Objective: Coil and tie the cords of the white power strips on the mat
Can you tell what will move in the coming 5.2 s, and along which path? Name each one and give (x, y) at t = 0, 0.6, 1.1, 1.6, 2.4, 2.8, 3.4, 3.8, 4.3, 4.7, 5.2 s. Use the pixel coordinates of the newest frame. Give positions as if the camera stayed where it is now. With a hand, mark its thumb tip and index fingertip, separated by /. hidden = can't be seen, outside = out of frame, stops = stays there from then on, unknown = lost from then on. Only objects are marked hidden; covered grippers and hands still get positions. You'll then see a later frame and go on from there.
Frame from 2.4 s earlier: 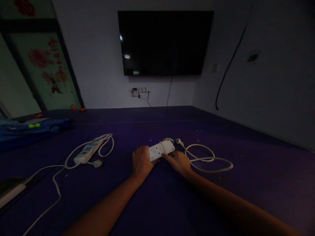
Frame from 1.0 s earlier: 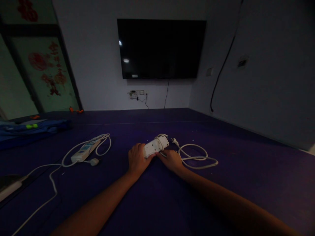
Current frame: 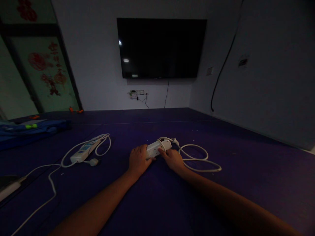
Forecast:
right hand: (159, 150)/(164, 159) (159, 150)/(165, 159) (157, 152)/(162, 155) (158, 152)/(161, 155) (158, 152)/(160, 152) (158, 152)/(158, 153) (157, 151)/(157, 149) (158, 150)/(158, 152) (158, 151)/(162, 157) (158, 151)/(163, 158) (158, 151)/(163, 159)

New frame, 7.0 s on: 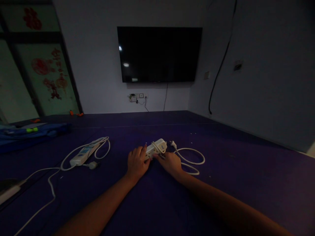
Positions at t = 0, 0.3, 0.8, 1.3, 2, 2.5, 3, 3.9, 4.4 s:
left hand: (149, 159)/(147, 146) (151, 157)/(148, 147) (151, 159)/(149, 148) (148, 158)/(149, 149) (154, 161)/(152, 150) (154, 161)/(150, 150) (153, 160)/(147, 152) (152, 159)/(143, 149) (153, 160)/(144, 152)

